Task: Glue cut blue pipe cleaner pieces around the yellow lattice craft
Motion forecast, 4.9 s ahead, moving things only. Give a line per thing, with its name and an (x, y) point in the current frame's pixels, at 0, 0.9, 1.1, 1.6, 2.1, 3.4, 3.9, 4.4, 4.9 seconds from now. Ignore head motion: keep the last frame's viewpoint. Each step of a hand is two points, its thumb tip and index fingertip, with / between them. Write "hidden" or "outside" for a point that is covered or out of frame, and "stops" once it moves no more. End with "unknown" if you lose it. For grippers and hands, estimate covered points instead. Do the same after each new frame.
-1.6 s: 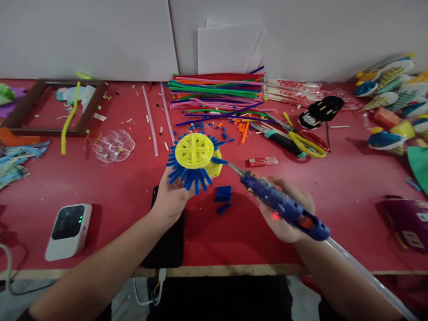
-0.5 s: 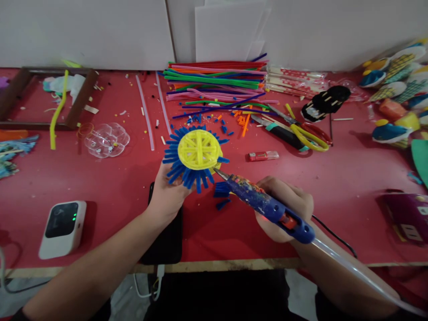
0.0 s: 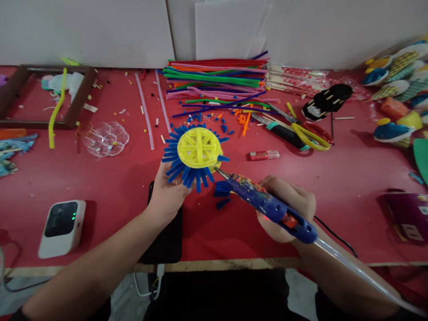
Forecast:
blue hot glue gun: (269, 203) (276, 197) (285, 205) (289, 199) (285, 198) (283, 200) (285, 200) (286, 199) (282, 207)
left hand: (195, 170)/(183, 166) (204, 183)/(185, 161) (208, 182)/(190, 171) (201, 180)/(195, 180) unknown
right hand: (259, 207)/(263, 205) (264, 201)/(264, 199) (265, 200)/(265, 202) (268, 199)/(274, 203) (269, 202)/(276, 205) (268, 202)/(275, 205) (270, 202)/(278, 206) (272, 201)/(281, 206) (269, 206)/(264, 203)

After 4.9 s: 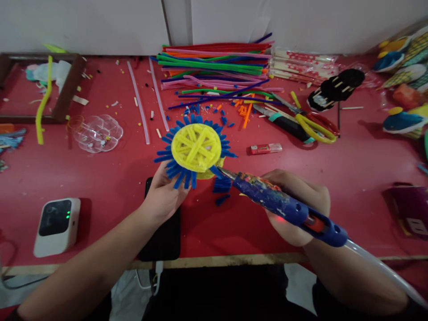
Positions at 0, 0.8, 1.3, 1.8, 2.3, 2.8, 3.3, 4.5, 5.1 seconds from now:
yellow lattice craft with blue fringe: (195, 152) (195, 154) (191, 152) (180, 137) (182, 140) (192, 143) (190, 150) (208, 178) (205, 171)
blue hot glue gun: (284, 205) (291, 200) (284, 190) (251, 165) stops
short blue pipe cleaner piece: hidden hidden hidden hidden hidden hidden (227, 195) (235, 194) (236, 186)
left hand: (195, 171)/(183, 158) (193, 171)/(181, 161) (188, 170)/(177, 162) (195, 162)/(177, 142) (197, 166)/(179, 150) (194, 165)/(178, 154) (204, 180)/(182, 149) (212, 203)/(195, 152) (208, 191)/(191, 147)
right hand: (270, 203)/(265, 200) (272, 199)/(277, 203) (271, 196)/(272, 192) (274, 172)/(257, 159) (231, 197)/(226, 200) (228, 196)/(214, 195) (240, 195)/(228, 196) (251, 201)/(240, 204) (256, 193)/(249, 191)

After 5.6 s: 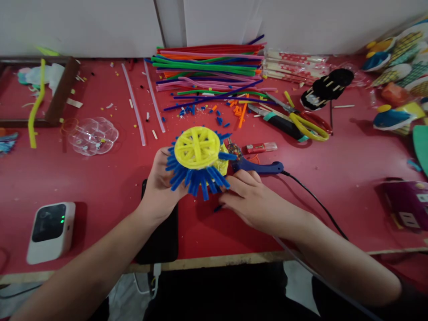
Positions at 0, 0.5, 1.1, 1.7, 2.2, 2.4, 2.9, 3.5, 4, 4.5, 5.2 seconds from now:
yellow lattice craft with blue fringe: (199, 160) (207, 165) (212, 169) (213, 168) (186, 146) (188, 147) (189, 148) (190, 148) (190, 157) (198, 165) (205, 167)
short blue pipe cleaner piece: hidden hidden hidden hidden hidden hidden hidden (217, 192) (220, 193) (234, 191) (226, 184)
left hand: (197, 184)/(178, 159) (207, 190)/(186, 158) (211, 194)/(189, 156) (213, 195)/(190, 160) (184, 167)/(168, 151) (185, 169)/(169, 151) (188, 170)/(171, 152) (189, 172)/(170, 150) (193, 176)/(176, 153) (201, 183)/(181, 152) (204, 187)/(185, 155)
right hand: (223, 201)/(222, 204) (248, 188)/(246, 191) (245, 193)/(229, 194) (246, 191)/(232, 198) (223, 189)/(221, 193) (221, 191)/(218, 191) (222, 195)/(220, 199) (222, 193)/(219, 195) (238, 192)/(217, 194) (241, 195)/(231, 200) (238, 196)/(226, 188)

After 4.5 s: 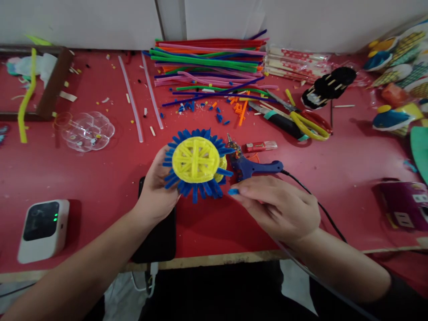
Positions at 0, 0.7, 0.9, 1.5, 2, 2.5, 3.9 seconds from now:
yellow lattice craft with blue fringe: (197, 163) (204, 165) (205, 166) (209, 166) (184, 149) (186, 152) (209, 166)
short blue pipe cleaner piece: (233, 191) (226, 184) (226, 183) (226, 185) hidden hidden hidden
left hand: (200, 182)/(180, 150) (203, 186)/(184, 152) (202, 183)/(187, 152) (204, 188)/(187, 155) (192, 170)/(170, 145) (192, 172)/(169, 145) (207, 185)/(191, 153)
right hand: (240, 195)/(231, 199) (237, 196)/(226, 187) (239, 194)/(224, 187) (239, 192)/(225, 193) (222, 193)/(221, 188) (223, 193)/(213, 195) (239, 192)/(228, 189)

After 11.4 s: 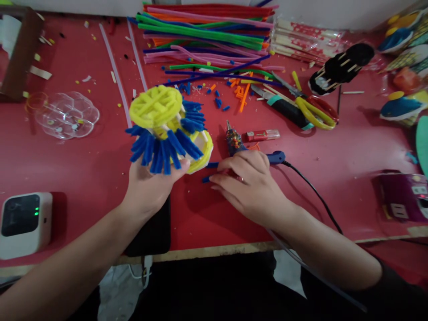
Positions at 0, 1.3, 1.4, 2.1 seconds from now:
yellow lattice craft with blue fringe: (167, 128) (200, 152) stops
short blue pipe cleaner piece: (207, 179) (234, 173) (231, 173) (230, 169)
left hand: (199, 164)/(171, 150) (205, 187)/(180, 149) stops
right hand: (218, 180)/(212, 182) (234, 182)/(226, 184) (234, 183)/(226, 186) (240, 181)/(224, 182)

